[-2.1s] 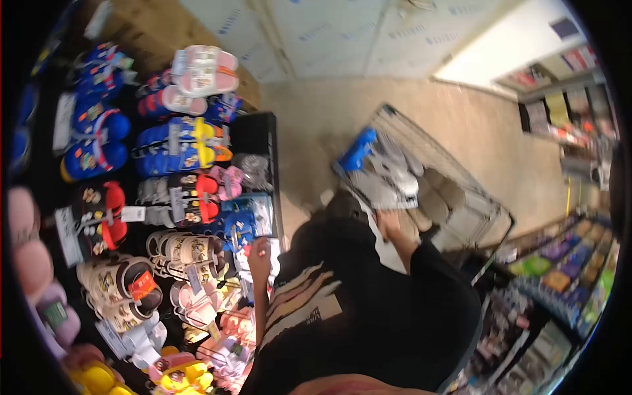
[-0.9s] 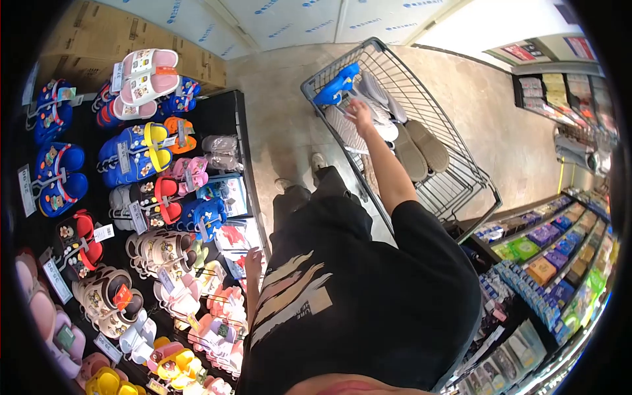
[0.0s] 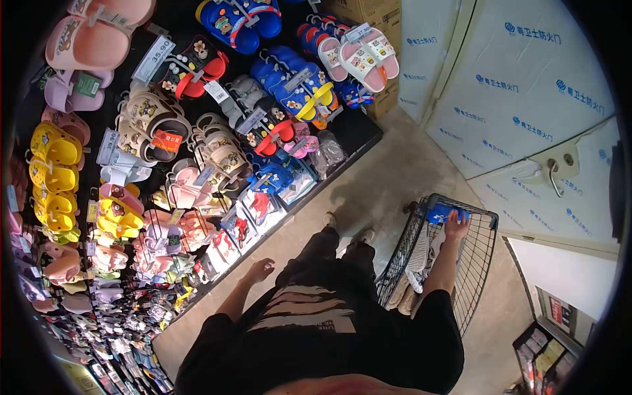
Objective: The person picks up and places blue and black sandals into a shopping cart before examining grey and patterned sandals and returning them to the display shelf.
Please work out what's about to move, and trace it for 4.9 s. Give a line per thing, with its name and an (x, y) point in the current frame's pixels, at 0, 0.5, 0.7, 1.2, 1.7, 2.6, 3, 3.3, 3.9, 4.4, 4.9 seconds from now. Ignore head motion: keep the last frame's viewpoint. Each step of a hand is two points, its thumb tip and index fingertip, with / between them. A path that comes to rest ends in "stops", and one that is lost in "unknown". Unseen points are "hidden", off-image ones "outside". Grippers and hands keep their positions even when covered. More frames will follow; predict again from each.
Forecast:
pair of blue children's clogs: (446, 213) (445, 213) (445, 212) (460, 237) (376, 225) (324, 194) (275, 154) (257, 76) (228, 26) (237, 26) (237, 26)
left hand: (274, 269)/(273, 262) (268, 272)/(268, 264) (271, 273)/(271, 266) (323, 234)/(327, 225) (368, 221)/(369, 210) (291, 199)/(291, 195) (249, 183)/(243, 172) (241, 204)/(236, 195) (262, 275)/(260, 274) (251, 249)/(252, 246) (253, 259)/(256, 251)
right hand: (468, 219)/(463, 212) (462, 211)/(459, 209) (465, 218)/(461, 213) (489, 251)/(480, 233) (415, 246)/(392, 222) (353, 224)/(359, 204) (303, 168)/(307, 149) (287, 79)/(288, 70) (257, 15)/(249, 16) (268, 39)/(270, 33) (363, 232)/(374, 220)

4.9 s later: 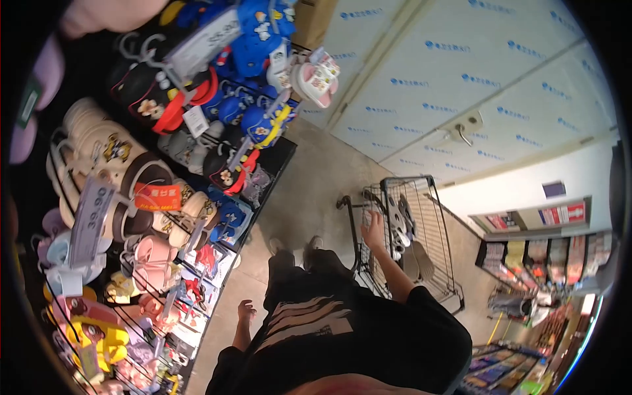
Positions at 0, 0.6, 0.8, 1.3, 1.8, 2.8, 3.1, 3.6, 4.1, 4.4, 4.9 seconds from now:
wire shopping cart: (407, 239) (422, 257) (421, 268) (426, 280) (412, 292) (409, 296) (409, 292) (407, 288) (416, 296) (413, 293) (404, 263)
left hand: (253, 308)/(251, 299) (269, 304)/(270, 294) (280, 334)/(278, 329) (296, 366)/(294, 365) outside outside outside outside (300, 388)/(299, 386) (292, 386)/(290, 383) (294, 378)/(292, 375)
right hand: (364, 225)/(371, 211) (390, 304)/(397, 294) (384, 305)/(398, 294) (394, 315)/(399, 304) (384, 316)/(391, 305) (385, 331)/(392, 320) (385, 332)/(393, 320) (385, 329)/(393, 318) (388, 349)/(396, 338) (393, 340)/(398, 331) (394, 304)/(396, 300)

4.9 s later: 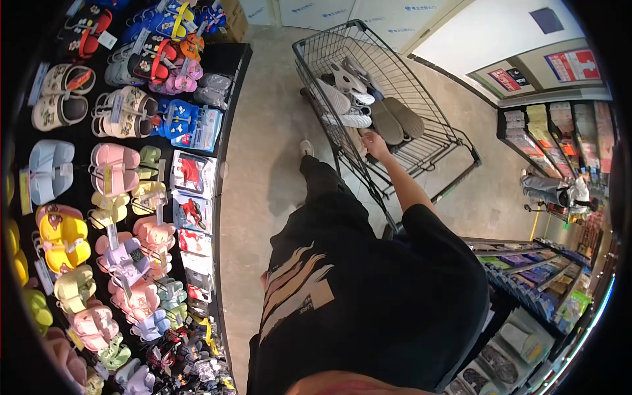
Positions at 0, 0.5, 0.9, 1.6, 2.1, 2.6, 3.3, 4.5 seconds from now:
pair of grey slide sandals: (359, 75) (359, 75) (354, 67) (354, 27) (254, 23) (199, 87) (186, 98) (145, 153)
left hand: (275, 271)/(273, 268) (236, 220)/(235, 220) (238, 214)/(238, 215) (241, 133)/(240, 133) (238, 43)/(233, 33) (185, 98)/(185, 97) (155, 124)/(157, 123) (164, 181)/(164, 170)
right hand: (361, 139)/(366, 136) (366, 78)/(365, 79) (370, 78)/(365, 80) (395, 26)/(379, 24) (294, 4)/(272, 15) (200, 80)/(196, 82) (212, 91)/(209, 74) (155, 157)/(152, 156)

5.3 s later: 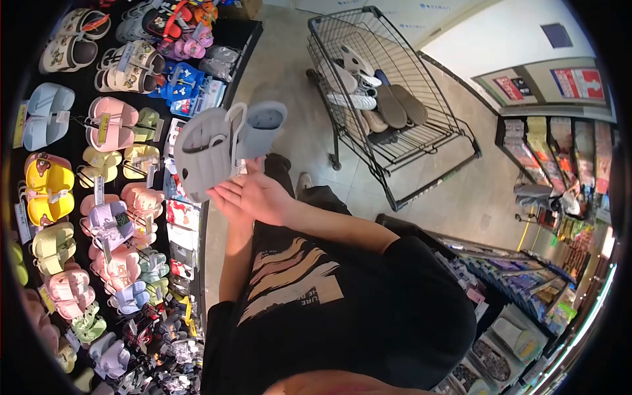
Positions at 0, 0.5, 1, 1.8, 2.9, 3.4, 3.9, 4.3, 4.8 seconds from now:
wire shopping cart: (385, 101) (385, 101) (385, 101) (376, 97) (320, 89) (299, 94) (296, 105) (290, 110) (283, 116)
pair of grey slide sandals: (229, 143) (253, 147) (292, 190) (207, 235) (137, 315) (105, 336) (81, 326) (70, 304) (76, 303)
left hand: (206, 187)/(227, 169) (236, 185)/(248, 174) (281, 213)/(275, 190) (194, 249)/(205, 234) (145, 328)/(142, 323) (110, 344)/(104, 339) (90, 333)/(85, 328) (79, 314)/(72, 308) (101, 310)/(96, 306)
right hand: (249, 172)/(230, 164) (303, 241)/(277, 218) (320, 186)/(316, 164) (375, 182)/(384, 188) (267, 198)/(276, 194) (246, 202)/(253, 189) (245, 184)/(257, 189) (246, 186)/(256, 187) (251, 190)/(261, 189)

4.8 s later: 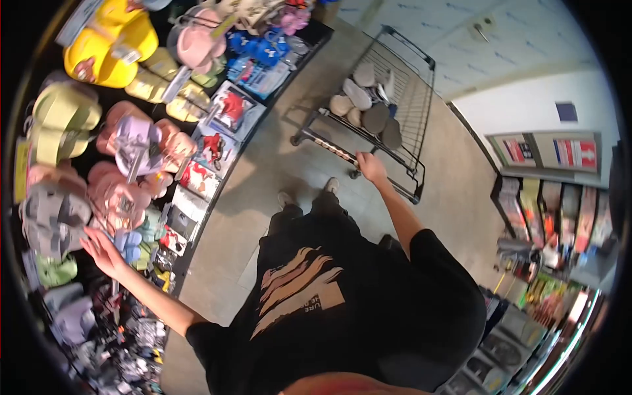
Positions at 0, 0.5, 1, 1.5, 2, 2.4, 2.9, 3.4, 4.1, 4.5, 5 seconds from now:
wire shopping cart: (373, 111) (388, 111) (417, 104) (410, 89) (400, 85) (404, 95) (405, 110) (415, 120) stops
pair of blue-and-white patterned sandals: (359, 92) (359, 92) (359, 92) (359, 92) (370, 86) (386, 96) (421, 96) (371, 119) (325, 146) (321, 137) (330, 124)
left hand: (89, 243)/(82, 235) (279, 200)/(274, 186) (341, 177)/(351, 152) (352, 172)/(350, 143) (349, 170)/(345, 142) (348, 175)/(349, 144) (350, 166)/(348, 144) (344, 151)/(335, 84) (291, 168)/(302, 134) (281, 159)/(289, 138) (333, 170)/(295, 113)
right hand: (358, 153)/(359, 157) (370, 164)/(369, 168) (405, 129)/(399, 130) (389, 104)/(386, 105) (388, 97)/(383, 97) (400, 91)/(399, 91) (432, 91)/(436, 85) (417, 110)/(416, 102) (368, 116)/(356, 112) (363, 105)/(357, 103) (386, 82)/(380, 74)

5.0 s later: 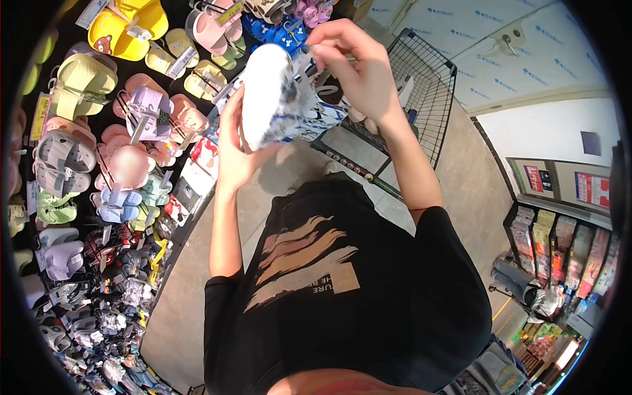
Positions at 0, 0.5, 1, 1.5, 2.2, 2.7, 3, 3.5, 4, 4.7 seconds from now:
pair of blue-and-white patterned sandals: (284, 101) (290, 124) (308, 87) (298, 99) (278, 125) (314, 110) (303, 116) (302, 135) (311, 137) (332, 158)
left hand: (283, 147)/(245, 87) (239, 132)/(223, 102) (310, 139)/(289, 114) (278, 144)/(273, 122) (259, 131)/(277, 120) (335, 145)/(280, 109) (297, 152)/(285, 112) (265, 151)/(286, 116) (257, 146)/(272, 113) (297, 202)/(320, 165)
right hand: (320, 50)/(313, 42) (303, 76)/(302, 65) (297, 47)/(302, 33) (318, 52)/(315, 43) (326, 93)/(318, 81) (324, 96)/(318, 82) (336, 86)/(338, 81) (341, 118)/(343, 106) (329, 116)/(327, 115) (352, 63)/(343, 77)

